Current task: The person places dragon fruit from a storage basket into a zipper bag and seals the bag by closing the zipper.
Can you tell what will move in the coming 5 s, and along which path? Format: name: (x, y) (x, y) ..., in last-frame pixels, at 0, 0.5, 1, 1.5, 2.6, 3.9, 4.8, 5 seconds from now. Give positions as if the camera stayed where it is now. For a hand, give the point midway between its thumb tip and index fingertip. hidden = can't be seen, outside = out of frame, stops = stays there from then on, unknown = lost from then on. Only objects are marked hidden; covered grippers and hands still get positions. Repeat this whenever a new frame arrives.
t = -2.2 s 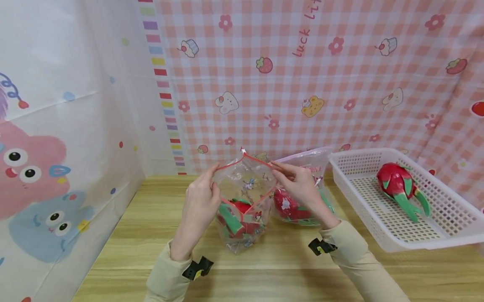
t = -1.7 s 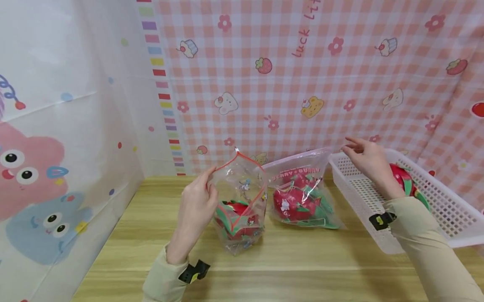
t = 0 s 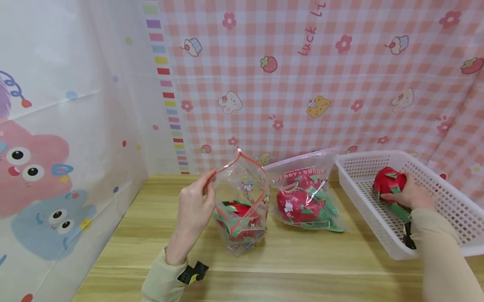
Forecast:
clear zipper bag with red zip: (241, 205) (242, 205) (242, 204) (242, 204) (241, 205) (241, 222) (242, 215) (239, 211)
red dragon fruit with green leaves: (391, 185) (382, 181) (368, 160) (348, 149) (279, 164) (242, 194) (236, 193) (236, 193)
right hand: (386, 182) (373, 178) (358, 164) (338, 153) (276, 166) (238, 191) (239, 169) (257, 171)

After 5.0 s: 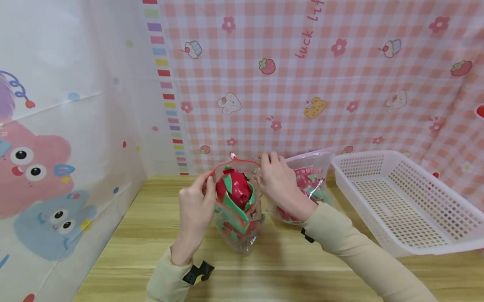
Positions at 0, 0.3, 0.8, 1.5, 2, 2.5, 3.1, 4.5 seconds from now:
clear zipper bag with red zip: (239, 210) (239, 208) (242, 210) (243, 213) (248, 210) (249, 208) (236, 196) (235, 202)
red dragon fruit with green leaves: (235, 190) (235, 190) (246, 193) (253, 190) (256, 190) (261, 192) (253, 194) (253, 197)
left hand: (214, 174) (209, 171) (213, 171) (210, 178) (234, 201) (223, 202) (193, 182) (190, 174)
right hand: (256, 170) (267, 171) (270, 173) (277, 174) (272, 168) (261, 164) (280, 161) (279, 166)

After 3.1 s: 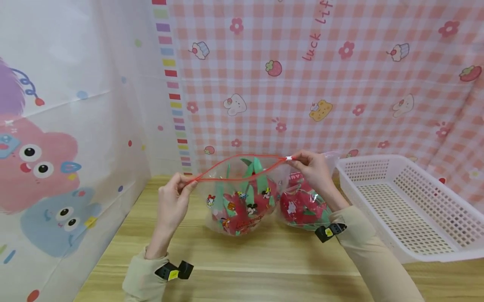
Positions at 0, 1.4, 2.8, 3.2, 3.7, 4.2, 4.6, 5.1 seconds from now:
clear zipper bag with red zip: (240, 197) (239, 203) (247, 201) (247, 200) (249, 202) (251, 205) (248, 204) hidden
red dragon fruit with green leaves: (258, 195) (257, 198) (266, 213) (263, 212) (264, 212) (266, 211) (264, 210) hidden
left hand: (198, 182) (195, 174) (283, 175) (280, 172) (274, 168) (247, 165) (225, 164) unknown
right hand: (285, 162) (284, 168) (286, 179) (286, 179) (287, 179) (297, 184) (299, 183) unknown

